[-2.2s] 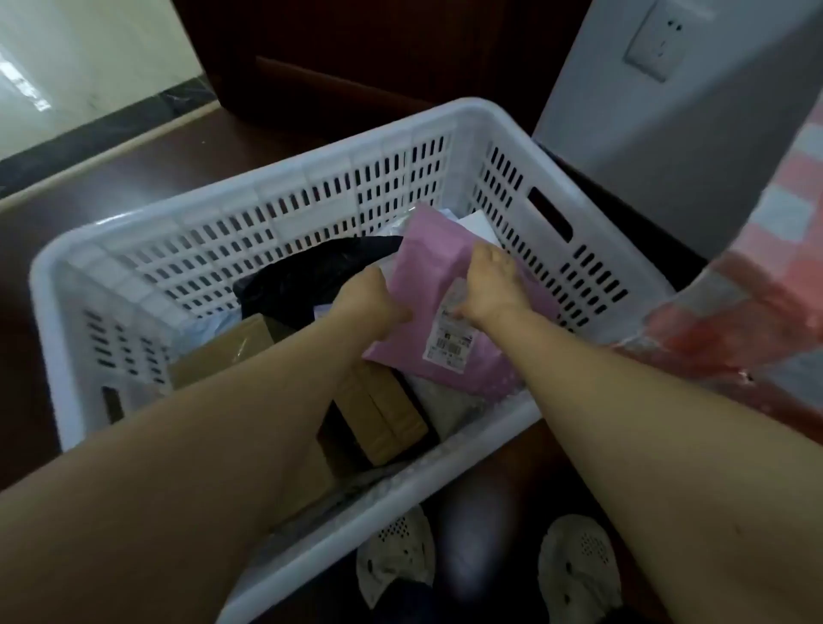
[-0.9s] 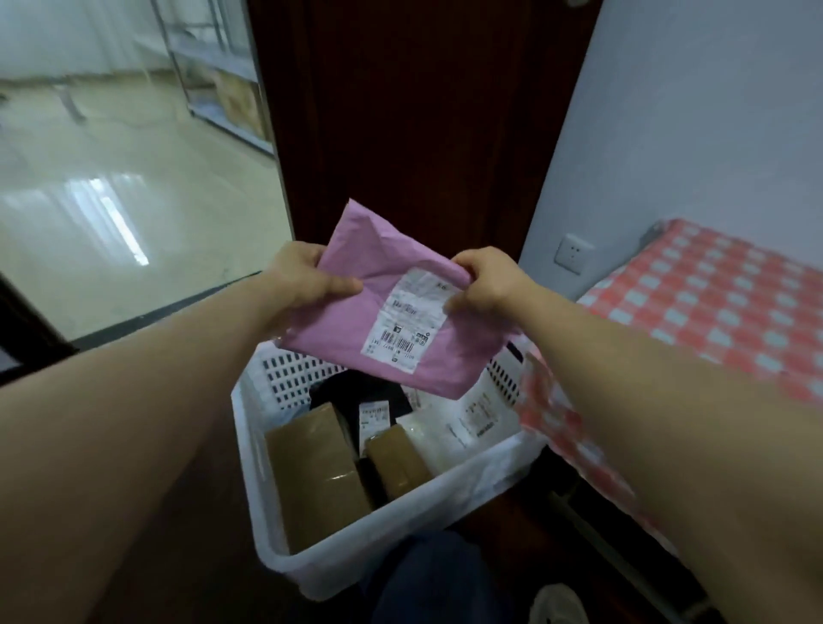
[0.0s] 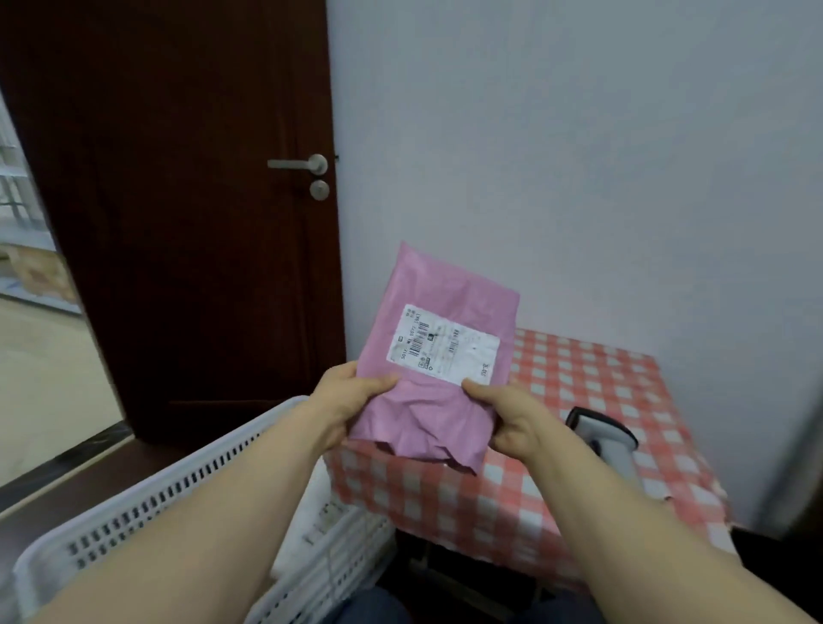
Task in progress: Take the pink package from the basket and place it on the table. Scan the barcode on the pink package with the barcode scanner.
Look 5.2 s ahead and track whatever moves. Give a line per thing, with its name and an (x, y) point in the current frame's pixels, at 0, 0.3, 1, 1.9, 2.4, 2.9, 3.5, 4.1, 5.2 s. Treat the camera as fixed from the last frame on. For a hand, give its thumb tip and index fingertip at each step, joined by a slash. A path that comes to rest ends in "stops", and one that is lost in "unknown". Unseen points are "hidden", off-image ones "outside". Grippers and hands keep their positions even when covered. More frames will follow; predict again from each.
pink mailer package: (437, 358) (435, 391) (473, 428) (473, 409) (457, 401) (458, 374) (444, 355) (441, 354) (466, 367)
gray corded barcode scanner: (611, 450) (611, 450) (611, 450) (613, 451) (604, 415) (571, 396) (562, 382) (560, 376) (588, 457)
left hand: (398, 387)/(393, 374) (392, 380)/(395, 381) (447, 378)/(441, 357) (438, 373)/(425, 368) (423, 366)/(412, 364) (419, 332)/(407, 334) (406, 316)/(394, 323) (402, 314)/(390, 320) (433, 337)/(420, 341)
right hand: (457, 390)/(453, 376) (491, 376)/(550, 300) (510, 412)/(503, 403) (609, 474)/(616, 474) (585, 441)/(591, 419) (533, 401)/(540, 401) (528, 400)/(544, 397) (525, 395)/(543, 392) (572, 456)/(594, 456)

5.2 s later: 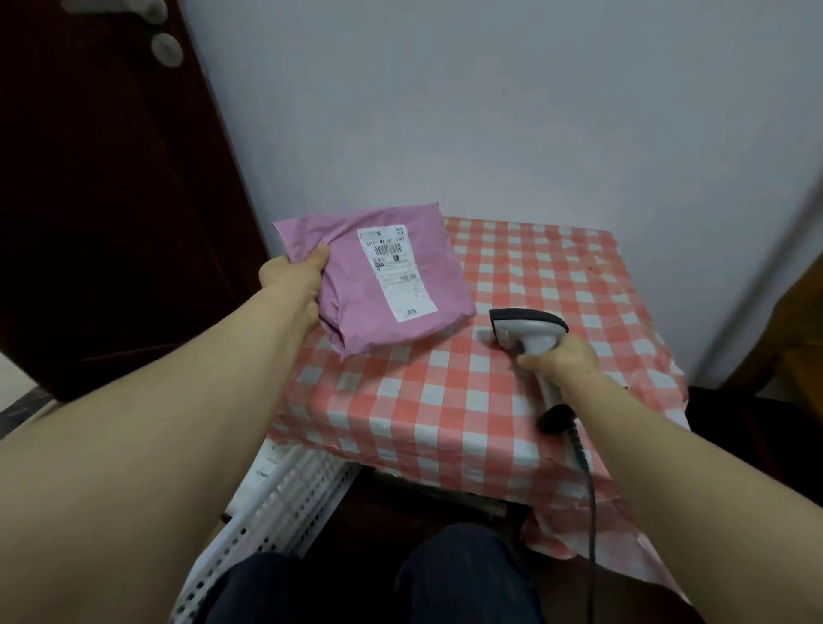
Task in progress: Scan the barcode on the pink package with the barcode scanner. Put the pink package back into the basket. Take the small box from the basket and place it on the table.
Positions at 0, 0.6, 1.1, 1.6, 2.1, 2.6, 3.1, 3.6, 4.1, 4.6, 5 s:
pink mailer package: (383, 277) (220, 273) outside (123, 434) (219, 440) (245, 444) (256, 450) (265, 458) (256, 454) stops
small cardboard box: hidden (199, 537) (199, 537) (199, 537) (199, 537) (199, 537) (199, 537) (199, 537) (199, 537) (193, 553) (162, 517)
left hand: (329, 244)/(318, 251) (140, 256)/(142, 275) outside (85, 468)/(94, 472) (198, 475)/(199, 470) (216, 478)/(220, 480) (247, 471)/(235, 472) (257, 481)/(257, 462) (157, 517)/(157, 499) (133, 531)/(135, 518) (115, 523)/(107, 516)
right hand: (518, 361)/(543, 355) (322, 298)/(332, 313) (92, 418)/(76, 395) (186, 447)/(177, 431) (255, 444)/(252, 426) (279, 429)/(273, 429) (273, 455)/(274, 412) (268, 462)/(279, 428) (203, 496)/(193, 481) (179, 556)/(189, 513) (149, 506)/(182, 468)

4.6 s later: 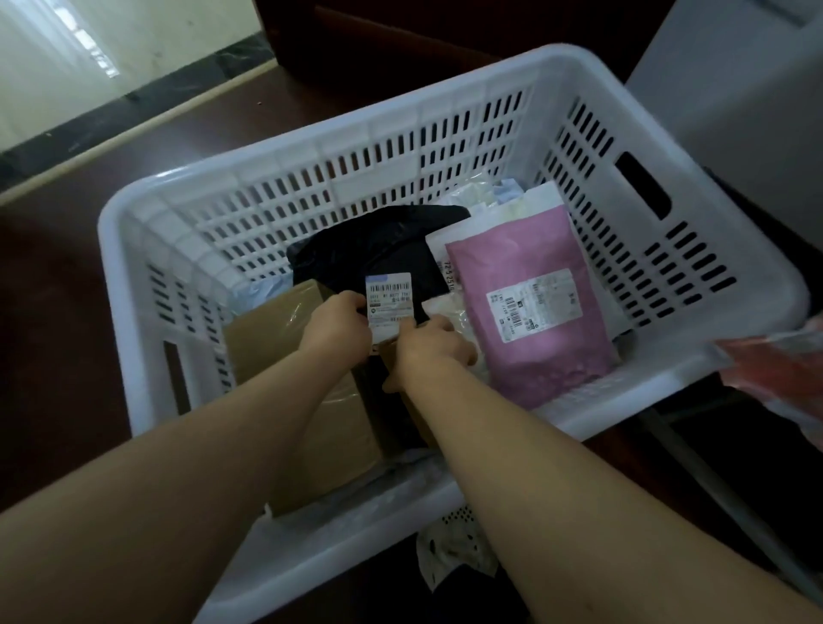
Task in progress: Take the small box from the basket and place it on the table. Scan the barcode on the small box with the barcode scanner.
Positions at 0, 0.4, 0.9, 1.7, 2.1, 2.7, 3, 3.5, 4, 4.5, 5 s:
small cardboard box: (411, 386) (414, 344) (425, 200) hidden hidden hidden hidden hidden hidden hidden hidden
left hand: (358, 321)/(359, 296) (346, 303)/(332, 278) (311, 105)/(323, 171) unknown
right hand: (395, 379)/(413, 322) (402, 317)/(446, 272) (509, 227)/(560, 47) unknown

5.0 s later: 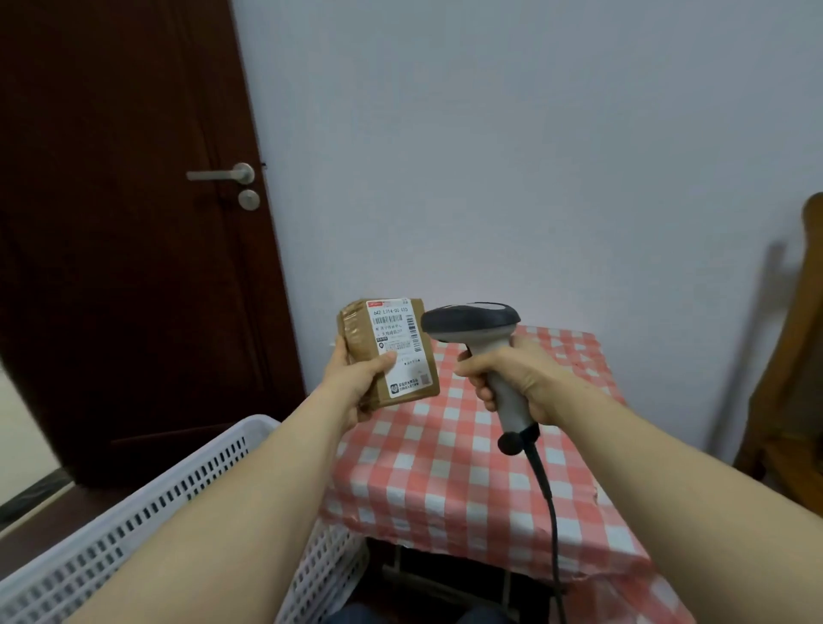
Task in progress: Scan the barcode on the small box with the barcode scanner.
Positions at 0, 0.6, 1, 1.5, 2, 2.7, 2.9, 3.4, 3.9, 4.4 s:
gray corded barcode scanner: (490, 358) (524, 356) (524, 359) (521, 360) (517, 365) (516, 368) (522, 366) (531, 370) (536, 382) (556, 432)
small cardboard box: (388, 351) (402, 350) (400, 352) (396, 354) (380, 361) (371, 358) (375, 358) (383, 358) (390, 357) (452, 360)
left hand: (400, 358)/(372, 333) (411, 353)/(381, 329) (409, 355)/(378, 331) (402, 360)/(377, 343) (386, 360)/(359, 350) (379, 358)/(350, 348) (383, 360)/(356, 350) (390, 360)/(362, 348) (392, 351)/(371, 347) (433, 345)/(438, 356)
right hand: (457, 375)/(463, 370) (482, 378)/(499, 374) (481, 378)/(497, 377) (473, 380)/(494, 379) (476, 386)/(493, 384) (471, 388)/(483, 382) (476, 387)/(496, 385) (484, 387)/(504, 387) (497, 396)/(509, 382) (536, 445)/(548, 431)

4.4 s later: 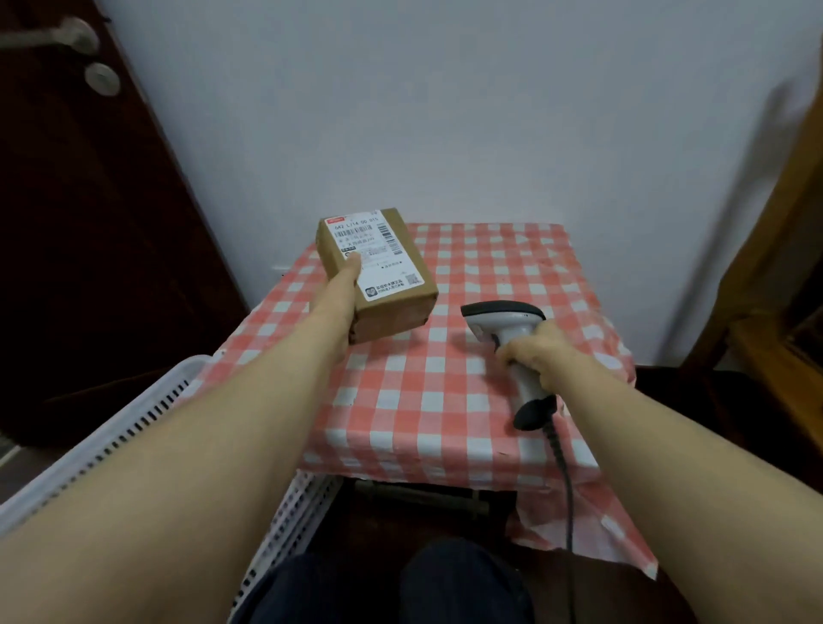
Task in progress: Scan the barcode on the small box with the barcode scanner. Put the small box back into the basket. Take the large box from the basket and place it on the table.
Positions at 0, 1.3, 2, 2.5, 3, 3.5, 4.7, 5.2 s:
small cardboard box: (377, 273) outside (115, 558) (152, 593) stops
large taped cardboard box: hidden outside outside outside outside outside outside (112, 336)
left hand: (358, 256)/(370, 269) (52, 421)/(67, 422) (27, 571)/(19, 606) outside (61, 616)/(45, 584) (47, 602)/(53, 571) outside outside
right hand: (494, 361)/(508, 343) outside/(68, 347) (115, 597)/(140, 496) (160, 621)/(162, 545) (114, 595)/(106, 582) (122, 613)/(82, 591) outside (146, 248)/(137, 213)

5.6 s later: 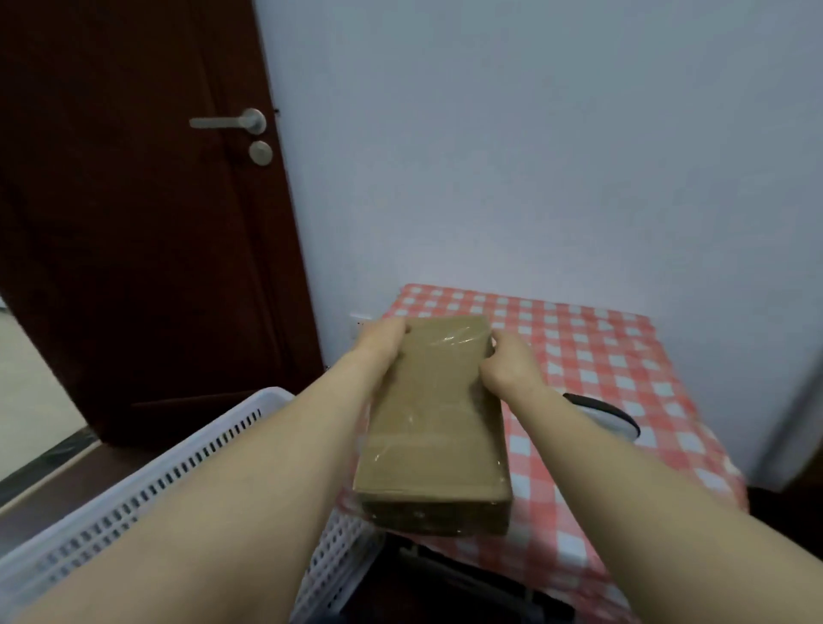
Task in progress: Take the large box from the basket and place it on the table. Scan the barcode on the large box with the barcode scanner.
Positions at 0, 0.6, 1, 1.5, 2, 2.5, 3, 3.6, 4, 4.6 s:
gray corded barcode scanner: (607, 419) (607, 419) (607, 419) (607, 419) (607, 419) (607, 419) (607, 419) (604, 440) (599, 455) (536, 347)
large taped cardboard box: (435, 422) (441, 434) (465, 421) (424, 427) (412, 448) (421, 438) (426, 393) (471, 357) (460, 359) (408, 346)
left hand: (407, 331)/(413, 333) (430, 410)/(416, 410) (436, 373)/(454, 424) (404, 400)/(403, 406) (384, 377)/(412, 425) (380, 409)/(407, 469) (400, 402)/(388, 405) (444, 363)/(431, 362) (440, 393)/(439, 369) (405, 380)/(378, 349)
right hand: (489, 356)/(473, 350) (491, 381)/(474, 414) (455, 345)/(474, 354) (460, 362)/(453, 385) (407, 407)/(400, 403) (476, 417)/(477, 424) (471, 382)/(473, 378) (567, 407)/(579, 400) (595, 466)/(603, 465) (500, 368)/(509, 359)

